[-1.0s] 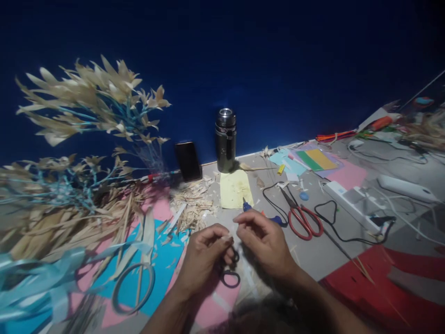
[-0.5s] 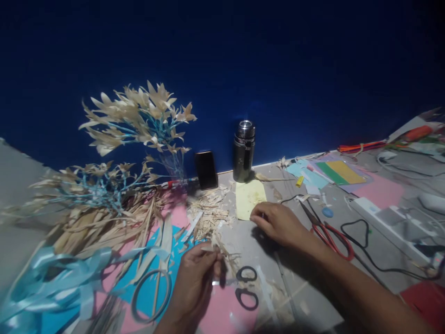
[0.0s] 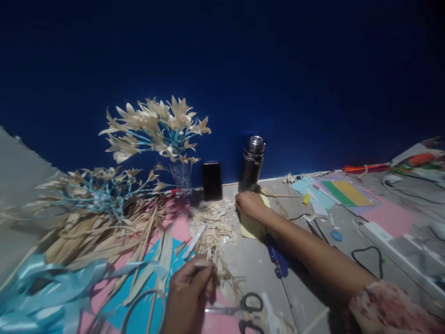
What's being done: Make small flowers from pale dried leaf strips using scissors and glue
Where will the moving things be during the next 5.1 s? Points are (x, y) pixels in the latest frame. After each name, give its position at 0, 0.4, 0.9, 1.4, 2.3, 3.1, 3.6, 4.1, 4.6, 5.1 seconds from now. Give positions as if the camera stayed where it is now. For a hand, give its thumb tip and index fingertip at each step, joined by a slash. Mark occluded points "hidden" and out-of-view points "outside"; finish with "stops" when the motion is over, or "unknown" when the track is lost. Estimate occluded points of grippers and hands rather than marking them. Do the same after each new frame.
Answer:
blue hot glue gun: (276, 257) (276, 257) (276, 257) (276, 257) (278, 250) (285, 254) (305, 254) (298, 268) stops
small dried leaf flower: (204, 263) (202, 261) (204, 260) (211, 257) (234, 277) (236, 271) (242, 257) (247, 262) stops
pale dried leaf petal: hidden hidden (232, 194) (228, 250) hidden hidden hidden hidden hidden hidden
left hand: (213, 261)/(212, 276) (209, 260)/(210, 270) (207, 261)/(206, 268) (216, 262)/(214, 265) (241, 285)/(233, 282) (241, 278)/(235, 281) (247, 259)/(245, 265) (252, 266)/(249, 269) stops
right hand: (237, 206)/(238, 201) (231, 203)/(233, 196) (232, 194)/(230, 194) (234, 247)/(226, 248) (287, 261)/(276, 253) (297, 265)/(287, 250) (305, 280)/(290, 266) (309, 293)/(290, 286) (311, 293)/(302, 289) (311, 294)/(302, 290)

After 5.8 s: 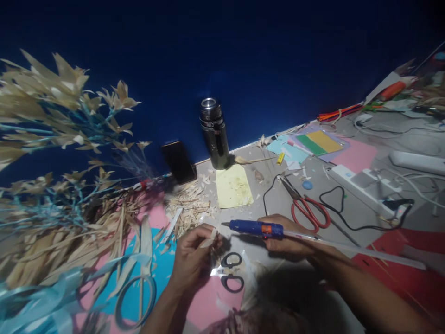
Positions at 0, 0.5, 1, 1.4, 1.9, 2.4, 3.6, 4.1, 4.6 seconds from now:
small dried leaf flower: (211, 238) (211, 239) (209, 240) (206, 241) (224, 247) (225, 251) (220, 258) (226, 263) (229, 264)
left hand: (218, 239)/(216, 244) (217, 241)/(214, 244) (216, 242)/(212, 246) (213, 244)/(210, 245) (217, 252)/(226, 257) (219, 250)/(227, 256) (221, 256)/(230, 262) (224, 265)/(231, 265) (226, 267)/(231, 266)
right hand: (263, 249)/(267, 242) (262, 254)/(267, 247) (257, 245)/(263, 242) (267, 227)/(258, 222) (225, 248)/(226, 241) (236, 227)/(238, 230) (242, 238)/(240, 237) (238, 251)/(226, 249) (237, 255)/(223, 256)

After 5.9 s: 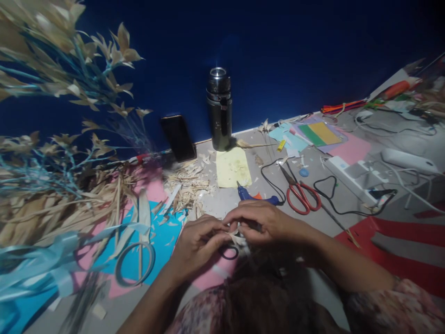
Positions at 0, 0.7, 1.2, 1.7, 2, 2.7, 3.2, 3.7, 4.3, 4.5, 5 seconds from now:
small dried leaf flower: (233, 233) (233, 229) (226, 223) (223, 222) (219, 221) (218, 221) (219, 220) (217, 219) (220, 221) stops
left hand: (229, 233)/(231, 236) (225, 230)/(228, 236) (223, 225)/(221, 231) (218, 221)/(217, 230) (218, 220)/(214, 226) (217, 219)/(214, 224) (214, 219)/(214, 222) (216, 219)/(213, 222) (223, 225)/(216, 228) (225, 229)/(217, 230) (226, 225)/(224, 229)
right hand: (242, 226)/(224, 229) (242, 225)/(224, 220) (233, 223)/(223, 212) (228, 225)/(220, 214) (234, 218)/(234, 218) (222, 229)/(221, 224) (222, 226)/(221, 221) (220, 225)/(221, 221) (226, 226)/(224, 227) (222, 226)/(223, 227) (228, 226)/(223, 224)

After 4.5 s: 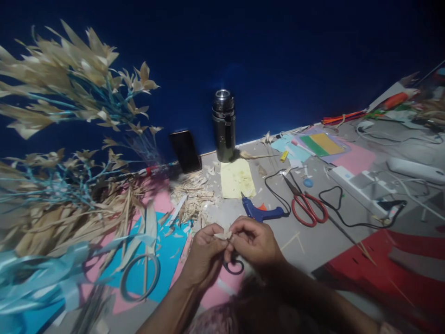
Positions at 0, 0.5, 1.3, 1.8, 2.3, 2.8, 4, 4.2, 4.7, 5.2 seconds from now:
small dried leaf flower: (225, 235) (227, 235) (235, 243) (237, 247) (230, 239) (227, 241) (229, 235) (229, 234) (229, 228) (228, 229)
left hand: (231, 240)/(223, 242) (231, 237)/(229, 240) (233, 240)/(228, 248) (237, 244)/(232, 251) (233, 241)/(226, 240) (231, 240)/(227, 245) (230, 236)/(227, 240) (229, 234)/(224, 240) (226, 235)/(226, 229) (227, 230)/(226, 239)
right hand: (228, 238)/(228, 239) (233, 238)/(229, 236) (235, 235)/(238, 243) (232, 238)/(237, 246) (234, 232)/(236, 240) (231, 241)/(234, 244) (232, 230)/(233, 235) stops

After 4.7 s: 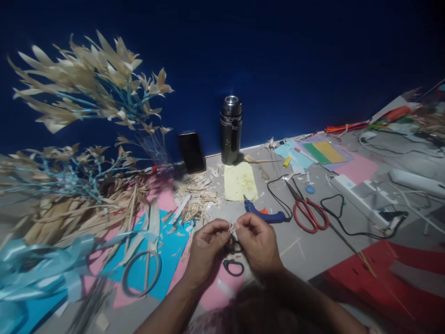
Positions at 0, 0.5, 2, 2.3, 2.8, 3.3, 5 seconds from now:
small dried leaf flower: (232, 228) (231, 230) (229, 231) (229, 230) (224, 229) (220, 224) hidden
left hand: (230, 234)/(229, 229) (230, 231)/(229, 239) (228, 232)/(225, 235) (226, 229)/(224, 235) (225, 225)/(222, 232) (223, 224)/(218, 231) unknown
right hand: (235, 227)/(237, 233) (234, 228)/(236, 235) (231, 229)/(236, 237) (227, 227)/(233, 235) (237, 220)/(239, 230) (240, 225)/(243, 233) (206, 167)/(205, 170)

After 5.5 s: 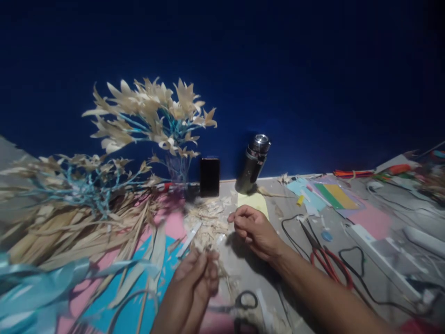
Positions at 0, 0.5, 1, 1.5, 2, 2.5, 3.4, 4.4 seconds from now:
small dried leaf flower: (209, 250) (242, 273) (248, 286) (238, 278) (241, 274) (244, 275) (242, 230) (245, 225)
pale dried leaf petal: (231, 223) (255, 277) (255, 288) (250, 284) hidden hidden hidden hidden
left hand: (211, 255)/(204, 254) (249, 282)/(239, 282) (255, 291)/(244, 293) (247, 281)/(234, 280) (248, 283)/(237, 283) (249, 284)/(237, 285) (244, 229)/(238, 232) (244, 222)/(241, 229)
right hand: (234, 218)/(235, 220) (258, 276)/(260, 278) (262, 286)/(257, 285) (249, 283)/(255, 285) (246, 283)/(247, 281) (249, 291)/(245, 277) (292, 268)/(279, 253) (286, 271)/(277, 268)

